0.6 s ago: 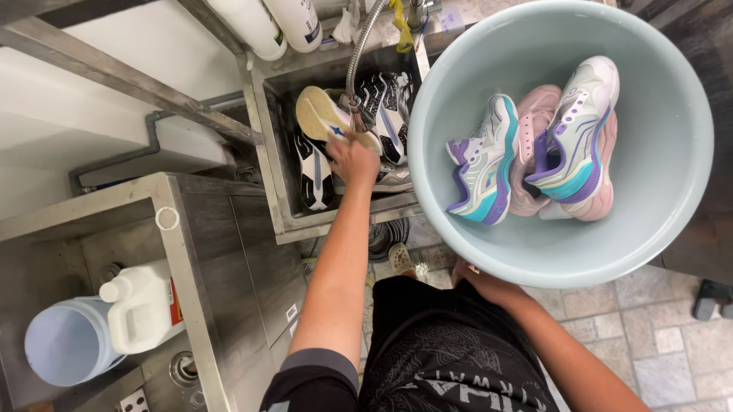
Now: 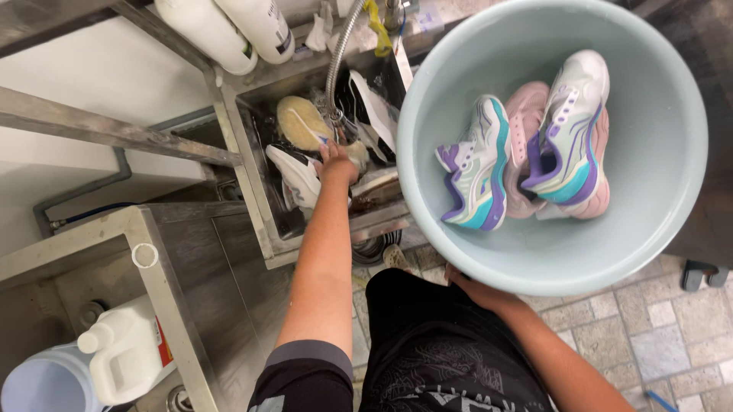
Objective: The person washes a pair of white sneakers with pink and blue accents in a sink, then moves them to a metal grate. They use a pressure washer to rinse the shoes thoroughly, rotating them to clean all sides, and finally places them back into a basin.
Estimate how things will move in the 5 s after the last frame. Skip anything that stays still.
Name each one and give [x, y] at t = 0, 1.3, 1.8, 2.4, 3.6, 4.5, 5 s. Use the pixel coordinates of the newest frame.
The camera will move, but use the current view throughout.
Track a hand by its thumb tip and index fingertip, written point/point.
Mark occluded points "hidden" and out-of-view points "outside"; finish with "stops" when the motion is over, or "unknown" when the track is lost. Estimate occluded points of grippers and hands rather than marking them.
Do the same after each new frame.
left hand: [345, 170]/[337, 142] [550, 245]/[551, 239] outside outside outside outside outside
right hand: [450, 272]/[450, 266] [567, 385]/[582, 377] outside outside outside outside outside

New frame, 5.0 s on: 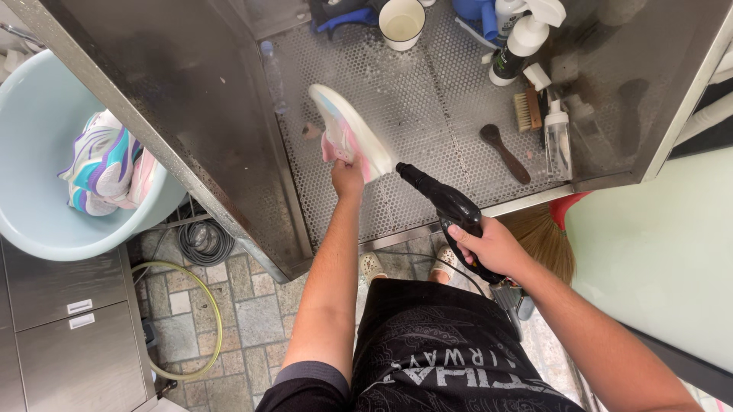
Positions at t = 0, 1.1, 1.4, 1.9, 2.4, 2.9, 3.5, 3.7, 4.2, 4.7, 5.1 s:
white sneaker with pink and blue accents: [349, 134] [355, 129] [358, 131] [360, 131] [359, 132] [357, 134] [359, 134] [359, 133] [362, 131] [360, 133] [352, 116]
black pressure washer gun: [456, 211] [475, 192] [483, 186] [468, 198] [464, 203] [464, 203] [472, 198] [460, 189] [422, 147] [390, 122] [471, 164]
left hand: [360, 155]/[355, 154] [371, 150]/[364, 143] [374, 151]/[365, 145] [375, 152]/[367, 145] [375, 151]/[369, 146] [375, 150]/[370, 146] [374, 153]/[371, 150] [377, 152]/[373, 150] [382, 152]/[376, 151] [383, 153]/[377, 150] [358, 146]/[356, 147]
right hand: [449, 228]/[467, 247] [473, 215]/[483, 225] [479, 209]/[490, 222] [463, 218]/[476, 233] [459, 223]/[472, 237] [459, 224]/[467, 235] [460, 219]/[472, 234] [446, 208]/[463, 227] [403, 171]/[420, 190] [372, 152]/[388, 168] [453, 196]/[458, 202]

